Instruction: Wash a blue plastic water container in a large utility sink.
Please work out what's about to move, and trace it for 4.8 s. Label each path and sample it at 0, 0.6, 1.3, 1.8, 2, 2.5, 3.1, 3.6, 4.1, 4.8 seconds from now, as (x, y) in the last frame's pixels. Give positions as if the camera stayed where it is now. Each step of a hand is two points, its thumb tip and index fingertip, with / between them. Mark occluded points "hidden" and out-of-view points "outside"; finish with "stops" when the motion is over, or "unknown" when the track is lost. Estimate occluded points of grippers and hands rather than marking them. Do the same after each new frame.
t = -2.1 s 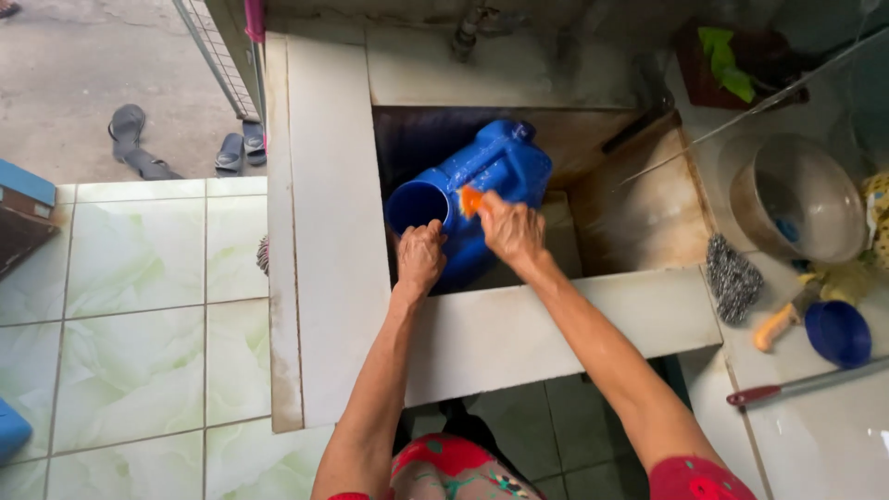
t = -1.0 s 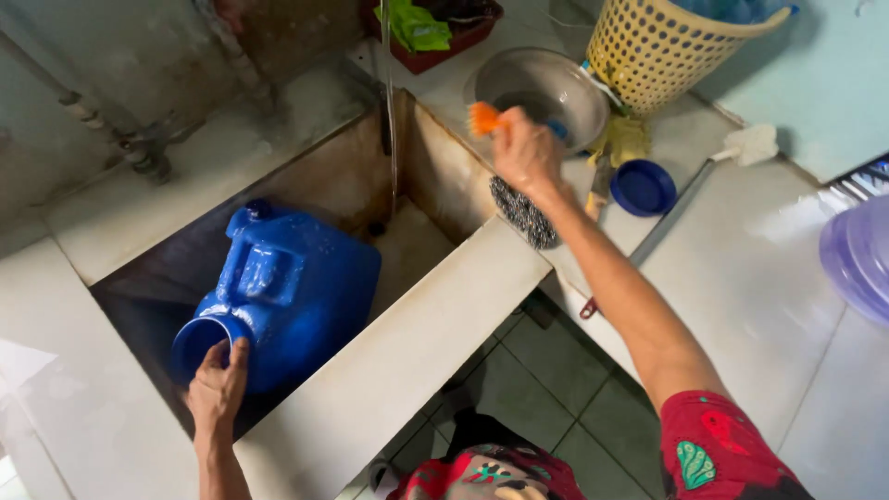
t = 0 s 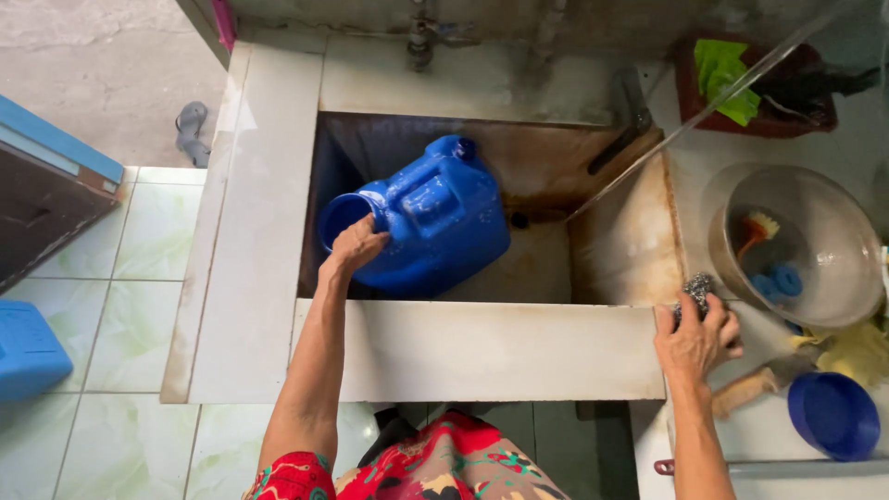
blue plastic water container: (421, 222) (420, 210) (414, 191) stops
steel wool scourer: (696, 297) (524, 263) (438, 215) (440, 200) (436, 206) (440, 219) (430, 233) (440, 235) (447, 211) (428, 229)
left hand: (386, 233)/(374, 220) (396, 224)/(383, 232) stops
right hand: (657, 316)/(678, 300) (525, 261)/(532, 239) (444, 242)/(422, 221) (443, 226)/(433, 210) (434, 210)/(443, 195) (438, 221)/(447, 181) (429, 231)/(433, 216) (445, 232)/(444, 219) (448, 214)/(454, 204) (427, 221)/(429, 214)

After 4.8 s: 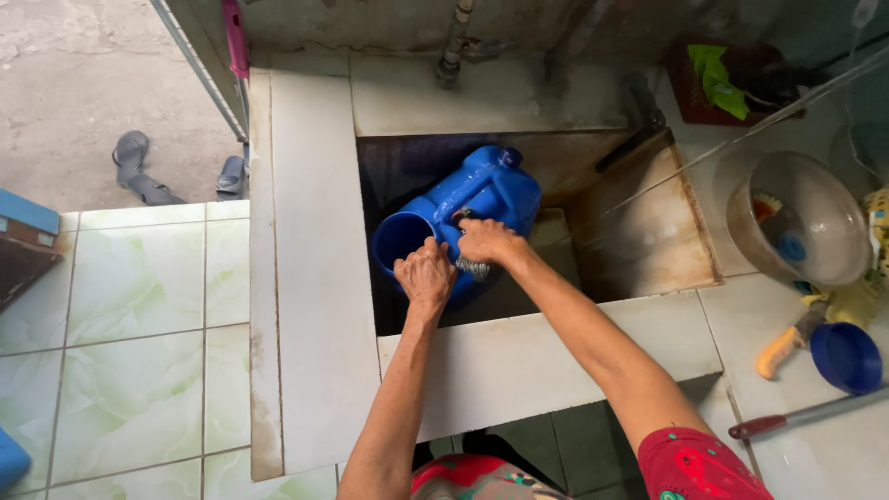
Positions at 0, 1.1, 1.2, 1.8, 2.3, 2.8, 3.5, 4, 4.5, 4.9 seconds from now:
blue plastic water container: (461, 215) (462, 219) (459, 223) (450, 218) (468, 221) (469, 218) (473, 229) (475, 221) (486, 225) (506, 213)
steel wool scourer: (471, 246) (501, 218) (499, 190) (473, 197) (461, 242) (462, 235) (558, 227) (531, 187) (569, 187) (606, 196)
left hand: (442, 245)/(435, 255) (445, 245)/(436, 255) (445, 246)/(436, 257) (442, 242)/(434, 251) (441, 255)/(434, 254) (438, 263)/(437, 257) (467, 221)/(446, 176) (493, 189)/(464, 188) (497, 215)/(494, 189) (501, 221)/(521, 202)
right hand: (468, 238)/(464, 230) (500, 208)/(488, 179) (491, 185)/(487, 161) (464, 189)/(460, 176) (456, 260)/(445, 242) (459, 252)/(444, 237) (544, 210)/(543, 195) (517, 180)/(514, 174) (548, 171)/(539, 166) (586, 217)/(581, 204)

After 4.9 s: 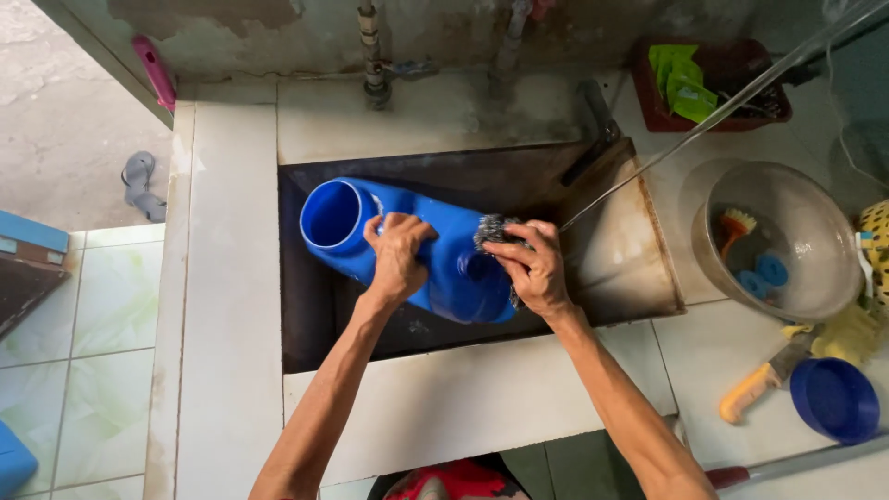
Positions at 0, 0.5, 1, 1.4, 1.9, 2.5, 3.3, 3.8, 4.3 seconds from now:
blue plastic water container: (417, 250) (384, 272) (380, 270) (376, 268) (395, 260) (519, 261) (509, 264) (525, 257) (528, 248)
steel wool scourer: (496, 240) (443, 263) (436, 262) (440, 262) (515, 271) (693, 326) (707, 360) stops
left hand: (413, 259)/(433, 238) (385, 288)/(408, 272) (386, 291)/(406, 276) (384, 293)/(404, 278) (394, 272)/(404, 257) (560, 230)/(534, 215) (545, 199)/(529, 221) (545, 190)/(529, 217) (555, 204)/(565, 191)
right hand: (498, 255)/(488, 243) (460, 281)/(444, 277) (437, 262)/(428, 257) (440, 263)/(434, 258) (514, 253)/(504, 246) (687, 336)/(689, 319) (546, 161)/(562, 158) (592, 182)/(572, 188) (564, 224)/(590, 212)

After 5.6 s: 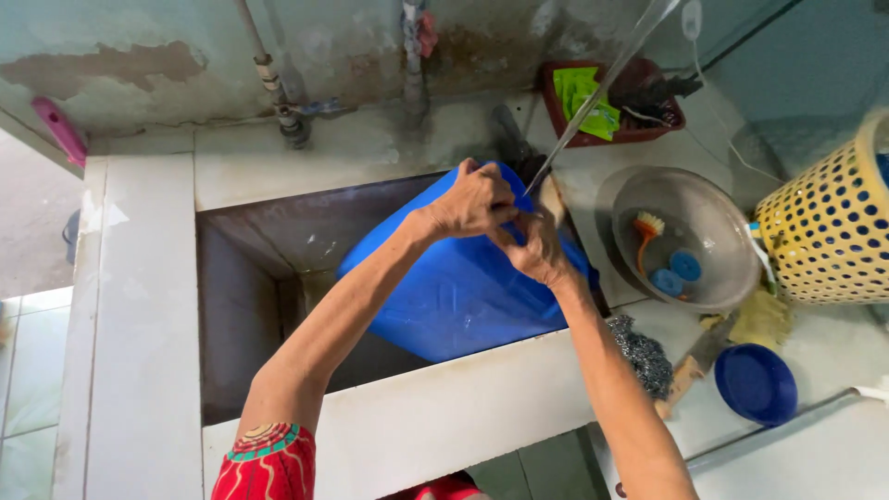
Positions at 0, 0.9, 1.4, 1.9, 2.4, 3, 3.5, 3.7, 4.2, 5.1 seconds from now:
blue plastic water container: (465, 271) (450, 270) (429, 264) (426, 269) (419, 265) (413, 262) (468, 241) (462, 251) (459, 287) (459, 300)
steel wool scourer: (642, 357) (642, 357) (642, 357) (642, 357) (642, 357) (642, 357) (642, 357) (642, 357) (642, 357) (628, 340)
left hand: (513, 216)/(500, 213) (347, 266)/(337, 255) (392, 269)/(334, 234) (443, 274)/(402, 232) (472, 275)/(455, 220) (337, 267)/(330, 268) (397, 222)/(361, 199) (439, 217)/(399, 178) (439, 311)/(403, 261) (437, 331)/(383, 272)
right hand: (495, 231)/(514, 223) (587, 235)/(582, 224) (540, 242)/(556, 258) (526, 254)/(524, 271) (492, 220)/(483, 214) (453, 219)/(464, 198) (588, 202)/(557, 200) (578, 230)/(549, 234) (542, 237)/(535, 247) (618, 357)/(630, 338)

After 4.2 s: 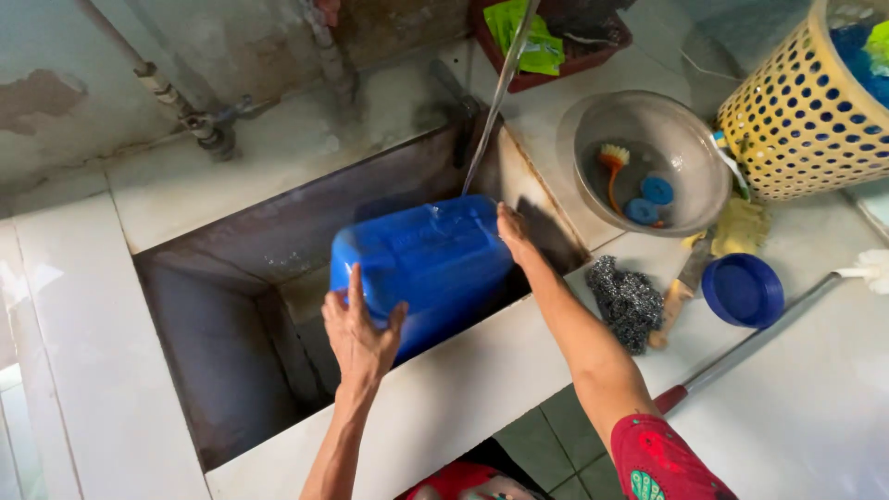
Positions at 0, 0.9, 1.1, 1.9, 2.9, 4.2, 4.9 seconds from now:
blue plastic water container: (424, 274) (424, 289) (421, 288) (414, 286) (415, 289) (413, 272) (400, 273)
steel wool scourer: (625, 303) (602, 294) (571, 272) (495, 226) (418, 219) (483, 202) (446, 221)
left hand: (402, 308)/(351, 265) (407, 327)/(339, 276) (406, 326)/(340, 267) (409, 344)/(342, 271) (409, 344)/(342, 275) (484, 283)/(441, 216) (464, 269)/(429, 222)
right hand: (501, 202)/(497, 213) (593, 315)/(602, 294) (567, 285)/(574, 266) (483, 218)/(493, 216) (413, 235)/(415, 228) (481, 182)/(487, 178) (449, 234)/(447, 225)

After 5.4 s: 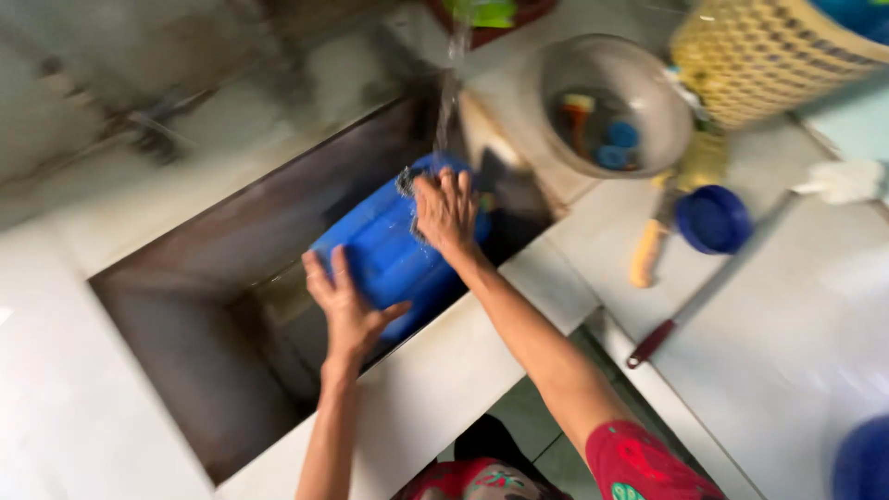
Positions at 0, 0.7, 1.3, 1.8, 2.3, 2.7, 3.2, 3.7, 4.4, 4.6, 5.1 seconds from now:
steel wool scourer: (414, 197) (375, 256) (350, 272) (361, 221) (364, 209) (284, 257) (318, 284) (311, 285) (446, 227) (456, 204) (457, 190)
left hand: (407, 304)/(333, 246) (403, 313)/(330, 258) (405, 309)/(323, 259) (395, 301)/(299, 263) (380, 294)/(291, 274) (387, 299)/(294, 274) (374, 277)/(310, 269) (382, 288)/(306, 269) (380, 291)/(290, 266) (414, 281)/(378, 209) (459, 269)/(437, 196)
right hand: (413, 185)/(415, 178) (380, 259)/(380, 249) (365, 270)/(370, 258) (362, 215)/(359, 203) (360, 199)/(360, 189) (294, 260)/(290, 251) (319, 279)/(315, 269) (314, 282)/(310, 272) (447, 218)/(449, 209) (458, 191)/(463, 174) (454, 164)/(454, 153)

